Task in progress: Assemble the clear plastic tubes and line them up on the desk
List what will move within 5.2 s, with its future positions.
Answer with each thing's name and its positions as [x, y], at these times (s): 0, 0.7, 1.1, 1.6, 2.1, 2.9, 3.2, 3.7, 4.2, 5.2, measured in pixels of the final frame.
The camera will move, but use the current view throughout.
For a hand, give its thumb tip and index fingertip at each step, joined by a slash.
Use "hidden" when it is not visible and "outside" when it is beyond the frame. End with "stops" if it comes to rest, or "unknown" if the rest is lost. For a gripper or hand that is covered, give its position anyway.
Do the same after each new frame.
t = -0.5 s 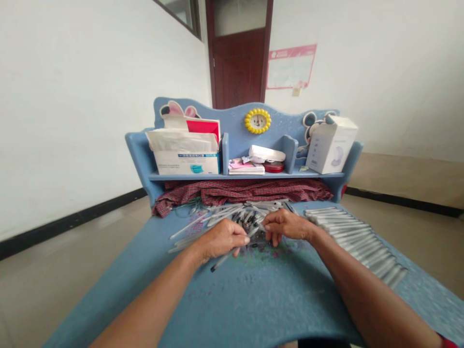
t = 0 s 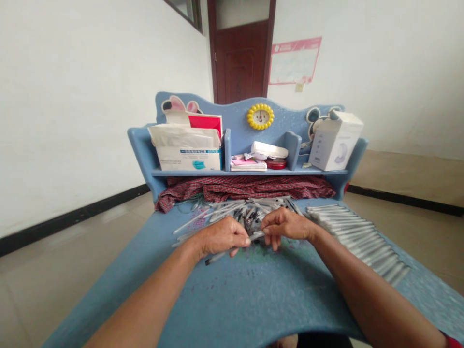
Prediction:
clear pen with black end: [233, 248] [235, 241] [242, 237] [244, 229] [298, 247] [373, 273] [368, 273] [366, 279] stops
clear pen cap: [258, 234] [257, 226] [258, 225] [261, 200] hidden hidden hidden hidden hidden hidden
left hand: [251, 244]/[245, 255] [253, 233]/[247, 243] [256, 233]/[248, 243] [258, 216]/[254, 224] [258, 214]/[254, 226] [266, 231]/[259, 243] [265, 231]/[260, 241] [258, 232]/[253, 240] [251, 230]/[248, 239] [261, 239]/[259, 247]
right hand: [263, 234]/[263, 236] [261, 220]/[263, 227] [261, 220]/[263, 227] [257, 209]/[254, 213] [346, 230]/[343, 231] [393, 269]/[387, 280] [382, 270]/[380, 281] [302, 232]/[301, 230] [291, 204]/[288, 201] [277, 214]/[279, 215]

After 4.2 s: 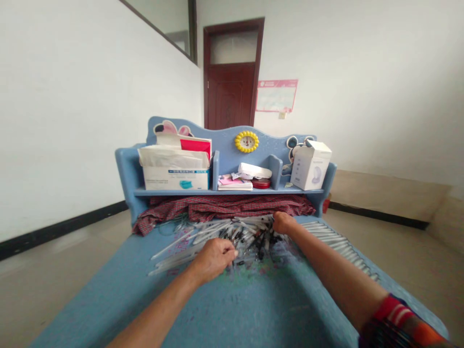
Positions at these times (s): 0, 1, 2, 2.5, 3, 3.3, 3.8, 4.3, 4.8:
clear pen tube: hidden hidden hidden hidden [250, 253] [244, 241] [237, 241] [239, 244] [236, 242]
left hand: [237, 252]/[235, 262] [247, 261]/[246, 270] unknown
right hand: [277, 224]/[275, 221] [263, 234]/[266, 234] [287, 250]/[284, 251] [282, 266]/[280, 273] [278, 256]/[275, 257] [263, 274]/[256, 276] [275, 236]/[272, 237] [270, 240]/[271, 244] [273, 237]/[271, 240]

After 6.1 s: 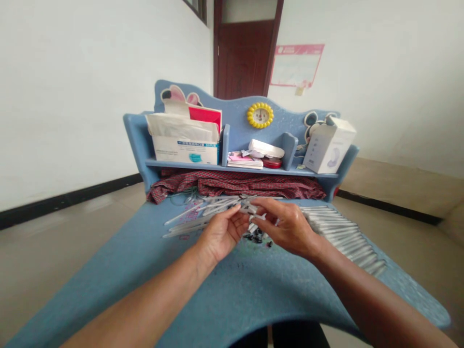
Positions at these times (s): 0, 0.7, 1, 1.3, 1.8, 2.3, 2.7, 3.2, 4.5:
small black pen plug: [269, 244] [270, 242] [266, 240] [263, 227] stops
right hand: [258, 221]/[251, 209] [274, 244]/[271, 246] [271, 243]/[269, 245] [265, 232]/[264, 232] [263, 232]/[263, 238] [264, 232]/[263, 240] [263, 232]/[263, 240] [262, 231]/[259, 234] [259, 231]/[258, 243]

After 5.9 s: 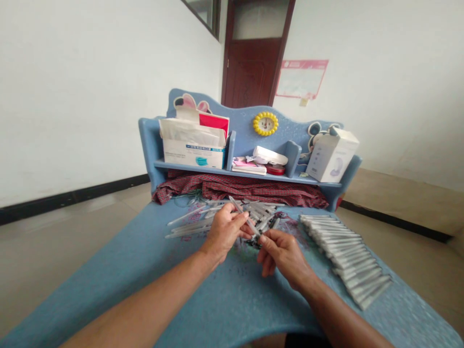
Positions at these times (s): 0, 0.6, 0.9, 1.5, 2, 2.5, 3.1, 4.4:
clear pen tube: [245, 217] [248, 216] [250, 215] [246, 216] [244, 222] [250, 241] [249, 244] [251, 245]
clear pen cap: hidden hidden hidden [288, 240] [283, 236] [273, 221] [273, 218] [265, 237]
small black pen plug: [260, 237] [262, 238] [263, 239] [255, 244] [243, 250] [236, 266] [231, 267] hidden
left hand: [252, 214]/[245, 214] [256, 214]/[248, 213] [256, 215]/[250, 212] [251, 211]/[250, 211] [251, 209]/[252, 216] [263, 229]/[260, 241] [264, 237]/[258, 251] [261, 243]/[254, 256]
right hand: [259, 237]/[259, 248] [261, 239]/[262, 247] [264, 239]/[260, 250] [253, 246]/[250, 261] [284, 232]/[290, 237] [275, 215]/[273, 213] [276, 212]/[275, 213] [270, 235]/[271, 236]

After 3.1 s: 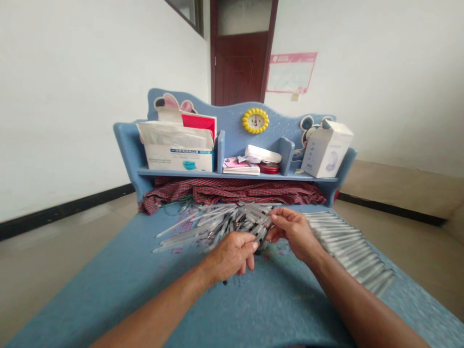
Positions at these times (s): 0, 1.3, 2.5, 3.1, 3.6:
clear pen tube: [244, 254] [247, 255] [281, 219] [359, 260] hidden
clear pen cap: [269, 223] [261, 245] [296, 197] hidden hidden
left hand: [260, 244]/[255, 260] [258, 251]/[251, 267] [263, 237]/[260, 233] [259, 244]/[258, 242] [253, 241]/[252, 241]
right hand: [272, 217]/[271, 217] [267, 242]/[268, 242] [286, 209]/[286, 218] [367, 253]/[365, 259] unknown

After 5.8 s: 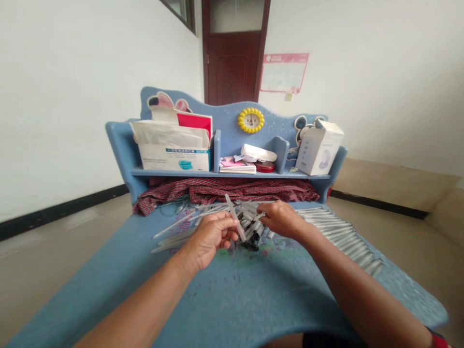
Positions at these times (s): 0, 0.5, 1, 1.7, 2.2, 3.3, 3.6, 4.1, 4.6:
clear pen tube: [236, 218] [233, 215] [233, 217] [233, 218] [232, 218] [231, 220] [228, 220] [222, 219] [222, 214]
thin pen refill: hidden hidden hidden hidden hidden hidden [270, 228] [257, 222] [247, 220]
left hand: [240, 223]/[238, 225] [238, 222]/[236, 220] [239, 223]/[238, 224] [239, 224]/[238, 226] [238, 224]/[237, 226] [238, 225]/[236, 227] [233, 222]/[232, 223] [223, 217]/[226, 216] [221, 213]/[224, 212]
right hand: [264, 218]/[259, 215] [272, 228]/[269, 229] [266, 237]/[264, 240] [268, 244]/[265, 246] [270, 246]/[267, 249] [266, 245]/[263, 243] [270, 227]/[267, 230] [268, 225]/[261, 223] [265, 229]/[258, 227]

